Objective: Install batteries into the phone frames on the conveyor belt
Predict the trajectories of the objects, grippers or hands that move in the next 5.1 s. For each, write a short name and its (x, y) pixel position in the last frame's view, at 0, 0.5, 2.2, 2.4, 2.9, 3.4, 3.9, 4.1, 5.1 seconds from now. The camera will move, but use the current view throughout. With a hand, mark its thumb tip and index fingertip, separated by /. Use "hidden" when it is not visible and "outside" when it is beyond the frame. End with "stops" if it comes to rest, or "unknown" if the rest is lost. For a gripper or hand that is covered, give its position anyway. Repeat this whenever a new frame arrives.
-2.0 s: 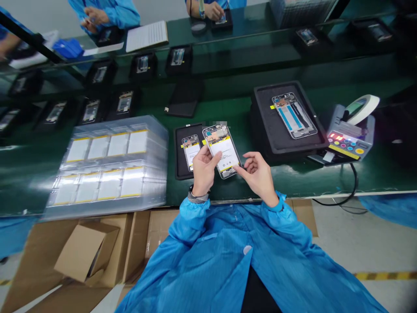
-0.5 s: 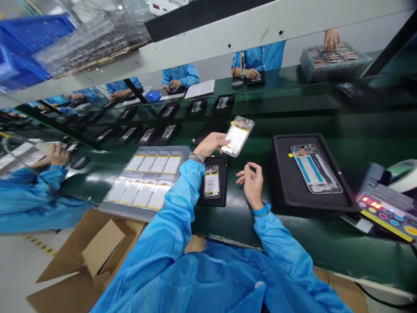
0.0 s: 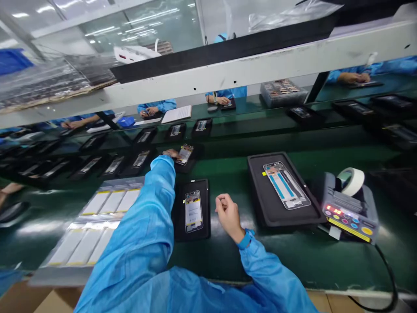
phone frame with battery: (185, 155) (161, 191) stops
phone frame: (285, 184) (281, 180) (287, 177) (254, 196) (237, 220) (237, 233) (240, 230) stops
white battery with yellow edges: hidden hidden (120, 187) (194, 216) (235, 233) (236, 247) (238, 245) (238, 245) (239, 239)
small piece of tape: hidden hidden hidden hidden hidden hidden (332, 253) (332, 253) (338, 232)
left hand: (186, 156)/(181, 157) (158, 152)/(148, 159) (126, 180)/(116, 189) (183, 215)/(183, 207) (228, 231)/(224, 220) (237, 230)/(233, 226) (241, 225)/(239, 225) (241, 226)/(239, 225) (241, 233)/(237, 222)
right hand: (216, 198)/(216, 202) (271, 189)/(272, 184) (292, 185)/(297, 176) (261, 209)/(265, 194) (245, 237)/(248, 216) (239, 234)/(242, 220) (239, 227)/(243, 220) (238, 227)/(243, 224) (338, 228)/(340, 238)

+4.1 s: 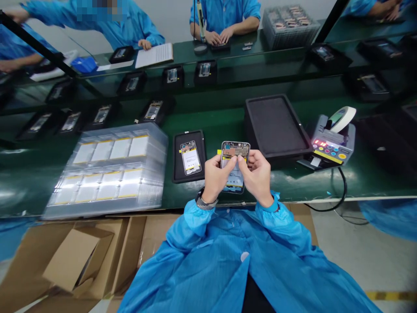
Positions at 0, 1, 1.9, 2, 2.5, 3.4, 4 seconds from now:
phone frame: (235, 166) (235, 166) (232, 158) (231, 158) (232, 157) (244, 135) (276, 119)
white battery with yellow edges: (235, 172) (236, 169) (233, 162) (233, 162) (233, 160) (245, 138) (278, 122)
small piece of tape: (315, 162) (316, 161) (245, 173) (243, 173) (241, 174) hidden hidden
left hand: (238, 157)/(235, 159) (238, 162)/(233, 159) (235, 154)/(232, 150) (234, 153)/(231, 149) (234, 152)/(231, 149) (254, 135)/(245, 128) (281, 119)/(272, 124)
right hand: (236, 156)/(240, 156) (317, 159)/(316, 167) (244, 176)/(247, 180) (244, 176)/(247, 179) (242, 174)/(245, 178) (267, 147)/(258, 150) (303, 162)/(294, 164)

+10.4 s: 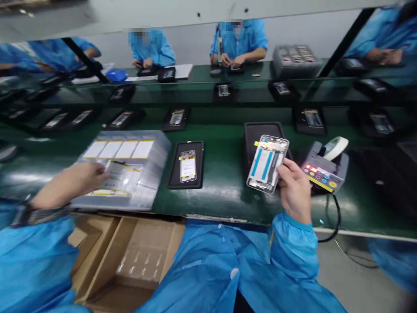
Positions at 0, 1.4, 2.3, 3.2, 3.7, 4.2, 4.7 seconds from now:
phone frame: (268, 163) (239, 179) (235, 181) (240, 186) (234, 177) (230, 172) (232, 169)
white battery with yellow edges: hidden (238, 183) (234, 188) (240, 191) (236, 181) (230, 176) (233, 173)
small piece of tape: hidden (307, 186) (307, 186) (307, 186) (307, 187) (309, 187) (257, 190)
right hand: (278, 165)/(277, 158) (246, 180)/(247, 173) (240, 171)/(242, 180) (252, 175)/(253, 183) (309, 186)/(308, 191) (309, 191)/(309, 192) (259, 191)/(261, 196)

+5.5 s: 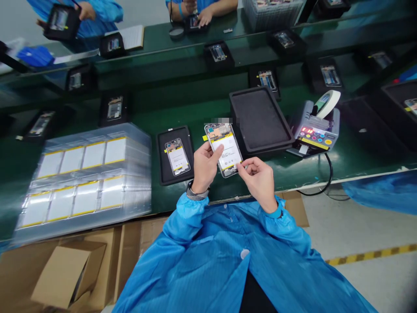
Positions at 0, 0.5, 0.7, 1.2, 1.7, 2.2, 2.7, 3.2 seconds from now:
phone frame: (223, 149) (222, 151) (226, 148) (254, 113) (258, 116) (250, 109) (206, 105) (144, 98)
phone frame: hidden hidden hidden hidden hidden (275, 125) (275, 125) (262, 123)
white battery with yellow edges: (225, 152) (224, 155) (227, 152) (256, 116) (258, 119) (251, 113) (208, 108) (143, 101)
black foam tray: (261, 120) (261, 120) (261, 120) (261, 120) (266, 121) (255, 113) (205, 108) (144, 101)
left hand: (227, 145)/(223, 141) (226, 147)/(222, 142) (228, 148)/(225, 141) (260, 112)/(253, 117) (247, 116)/(241, 112) (231, 111)/(230, 112) unknown
right hand: (237, 164)/(243, 166) (229, 161)/(234, 161) (233, 155)/(234, 156) (319, 121)/(295, 131) (351, 121)/(310, 150) (308, 143)/(309, 163) (295, 170)/(301, 180) (259, 132)/(269, 123)

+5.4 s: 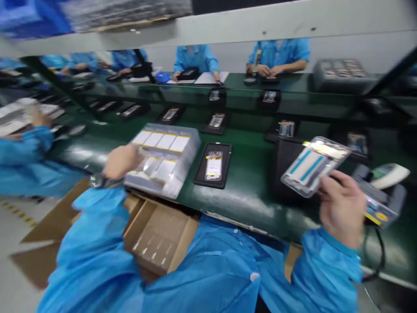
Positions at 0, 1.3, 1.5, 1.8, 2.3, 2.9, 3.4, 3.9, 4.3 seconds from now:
phone frame: (315, 166) (275, 185) (274, 186) (275, 188) (272, 190) stops
white battery with yellow edges: (147, 163) (271, 190) (270, 192) (271, 195) stops
left hand: (144, 160)/(145, 164) (277, 183)/(267, 182) (279, 178)/(270, 181) (280, 181)/(272, 183) (278, 181)/(271, 183) (278, 181)/(272, 182) (279, 182)/(268, 186) (279, 183)/(268, 186) (277, 182)/(269, 182)
right hand: (321, 178)/(329, 174) (282, 177)/(281, 178) (282, 179)/(281, 180) (280, 181)/(281, 183) (278, 182)/(282, 186) (278, 183)/(280, 184) (282, 183)/(282, 182) (276, 184)/(281, 187) (277, 182)/(277, 183)

